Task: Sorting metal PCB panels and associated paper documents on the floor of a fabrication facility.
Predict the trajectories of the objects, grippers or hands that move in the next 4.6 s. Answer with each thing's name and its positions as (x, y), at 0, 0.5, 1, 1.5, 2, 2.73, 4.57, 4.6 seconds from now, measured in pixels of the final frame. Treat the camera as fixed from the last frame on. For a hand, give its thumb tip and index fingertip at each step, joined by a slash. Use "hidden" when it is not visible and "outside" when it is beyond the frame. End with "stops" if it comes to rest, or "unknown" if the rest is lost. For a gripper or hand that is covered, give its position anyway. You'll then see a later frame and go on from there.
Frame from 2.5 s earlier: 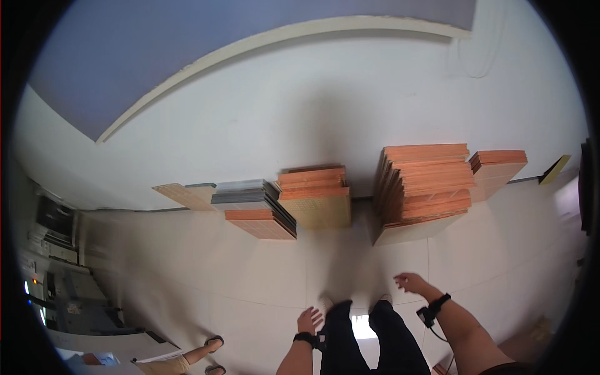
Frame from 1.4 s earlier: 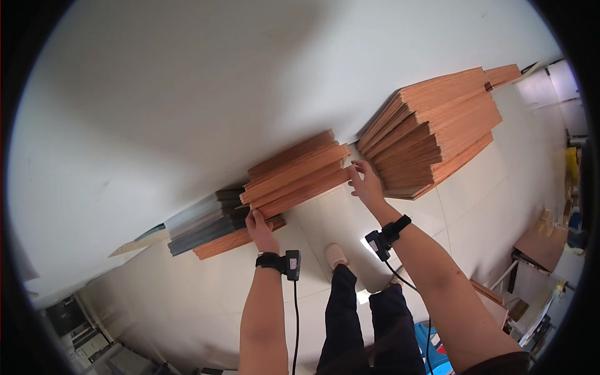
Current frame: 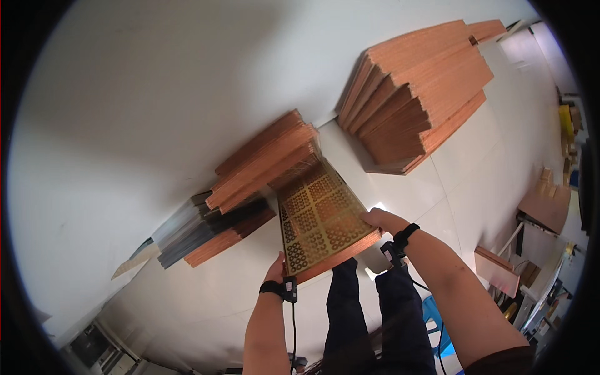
stack of gold patterned PCB panels: (322, 223) (332, 227) (384, 254) (431, 271) (446, 271) (470, 289) (504, 277) (504, 277)
left hand: (280, 253)/(294, 260) (292, 260)/(301, 267) (335, 267)/(337, 274) (398, 264)/(388, 261) (421, 265)/(416, 264) (461, 282)/(458, 279) (456, 282)/(452, 281) (453, 284)/(449, 283)
right hand: (358, 213)/(366, 223) (371, 233)/(369, 232) (413, 270)/(411, 270) (444, 293)/(444, 290) (454, 296)/(451, 295) (468, 309)/(467, 309) (498, 279)/(494, 277) (496, 279)/(492, 277)

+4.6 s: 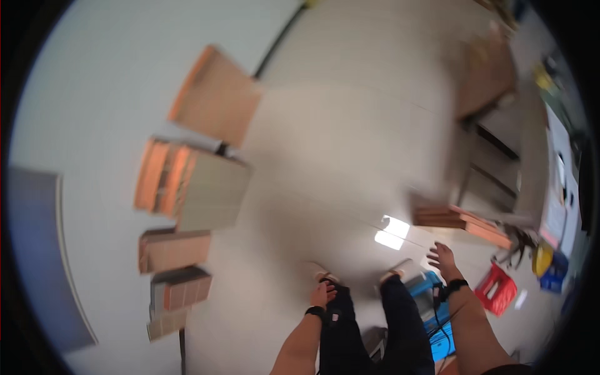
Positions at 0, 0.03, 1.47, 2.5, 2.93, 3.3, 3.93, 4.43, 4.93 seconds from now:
stack of shiny copper PCB panels: (178, 252) (178, 252) (178, 252) (189, 263) (201, 268) (202, 269) (199, 275) (197, 279) (192, 280)
stack of narrow copper PCB panels: (144, 257) (144, 257) (144, 257) (143, 260) (153, 265) (162, 270) (167, 273) (171, 277) (172, 276)
left hand: (325, 282)/(329, 281) (319, 285)/(324, 284) (204, 298)/(207, 292) (163, 272)/(170, 268) (184, 279)/(190, 277) (187, 281)/(192, 279) (185, 282)/(189, 279) stops
right hand: (438, 241)/(435, 240) (430, 244)/(427, 243) (161, 254)/(162, 253) (152, 259)/(147, 256) (155, 254)/(148, 250) (164, 260)/(162, 257) (170, 265)/(167, 263) (177, 272)/(174, 271) (176, 271)/(173, 269)

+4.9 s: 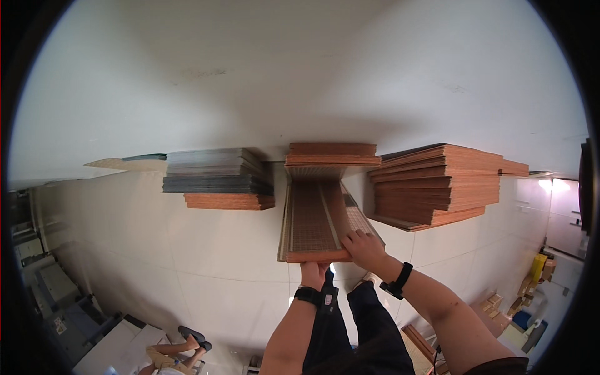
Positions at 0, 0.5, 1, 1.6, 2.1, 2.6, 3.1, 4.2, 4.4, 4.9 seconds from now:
stack of shiny copper PCB panels: (328, 257) (314, 226) (313, 180) (317, 171) stops
stack of narrow copper PCB panels: (316, 228) (317, 206) (331, 165) (331, 165) hidden hidden hidden hidden hidden hidden
left hand: (311, 247)/(317, 244) (311, 215)/(316, 212) (301, 173)/(308, 182) (359, 217)/(356, 211) unknown
right hand: (350, 251)/(347, 241) (350, 216)/(349, 203) (379, 272)/(379, 255) (394, 336)/(392, 330) outside unknown

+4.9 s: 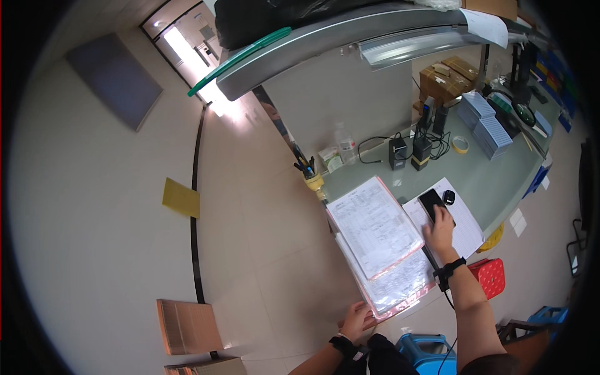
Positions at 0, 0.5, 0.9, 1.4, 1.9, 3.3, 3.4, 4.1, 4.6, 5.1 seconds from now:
thick stack of sleeved documents: (375, 226) (371, 229) (371, 229) (364, 238) (327, 278) outside outside outside outside outside
stack of sleeved documents with pink sheets: (397, 284) (395, 288) (397, 283) (379, 299) (330, 327) outside outside outside outside outside
left hand: (368, 304)/(366, 303) (387, 295)/(389, 293) (385, 294)/(383, 286) (363, 315)/(364, 306) (321, 342)/(319, 332) outside outside outside outside outside
right hand: (428, 227)/(438, 207) (398, 247)/(412, 227) (398, 246)/(415, 232) (398, 247)/(400, 239) (365, 284)/(365, 274) outside outside outside outside outside

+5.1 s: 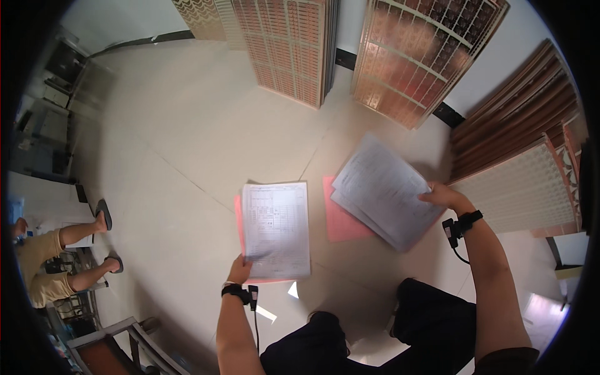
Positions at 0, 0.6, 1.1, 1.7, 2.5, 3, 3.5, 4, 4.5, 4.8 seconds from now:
thick stack of sleeved documents: (387, 192) (389, 206) stops
stack of sleeved documents with pink sheets: (275, 231) (289, 249) (324, 250) (334, 251) (324, 254) stops
sleeved form with round logo: hidden hidden hidden (300, 250) (304, 251) (265, 249) (246, 252) (253, 245) stops
sleeved printed form: hidden hidden hidden (342, 247) (349, 243) (317, 259) (392, 208) (401, 216) (403, 213) (409, 223)
left hand: (250, 261)/(248, 254) (245, 260)/(249, 250) (255, 241)/(253, 225) (303, 269)/(297, 266) (302, 268)/(297, 269) (268, 272)/(269, 272) (226, 275)/(229, 275) (276, 254)/(273, 248) (358, 251)/(360, 246) (374, 241)/(379, 234)
right hand: (421, 197)/(419, 190) (402, 219)/(403, 188) (335, 234)/(335, 220) (368, 244)/(372, 239) (373, 240)/(378, 234) (346, 245)/(346, 243) (420, 201)/(424, 195) (426, 208)/(429, 205) (433, 207)/(432, 207) (443, 214)/(435, 214)

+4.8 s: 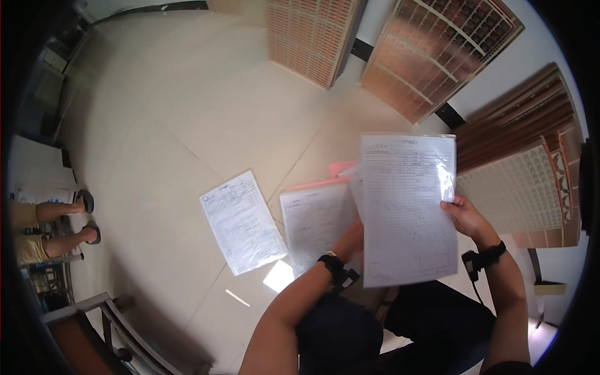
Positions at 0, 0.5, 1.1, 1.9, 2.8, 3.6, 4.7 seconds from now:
stack of sleeved documents with pink sheets: (317, 225) (317, 225) (317, 225) (315, 231) (324, 236) (319, 225) (328, 234)
sleeved printed form: (409, 209) (273, 202) (241, 243) (235, 261) stops
sleeved printed form: hidden (410, 189) (345, 150) (271, 130) stops
sleeved printed form: (317, 225) (317, 225) (317, 225) (319, 231) (378, 212) (365, 228) (372, 222)
left hand: (373, 224)/(377, 219) (253, 220)/(252, 219) (233, 263)/(215, 259) (298, 250)/(289, 241) (308, 249)/(303, 247) (312, 243)/(314, 241) (322, 240)/(308, 232)
right hand: (443, 202)/(435, 201) (442, 190)/(435, 188) (381, 152)/(373, 151) (350, 200)/(359, 199) (405, 210)/(405, 212) (388, 222)/(391, 214) (399, 220)/(403, 219)

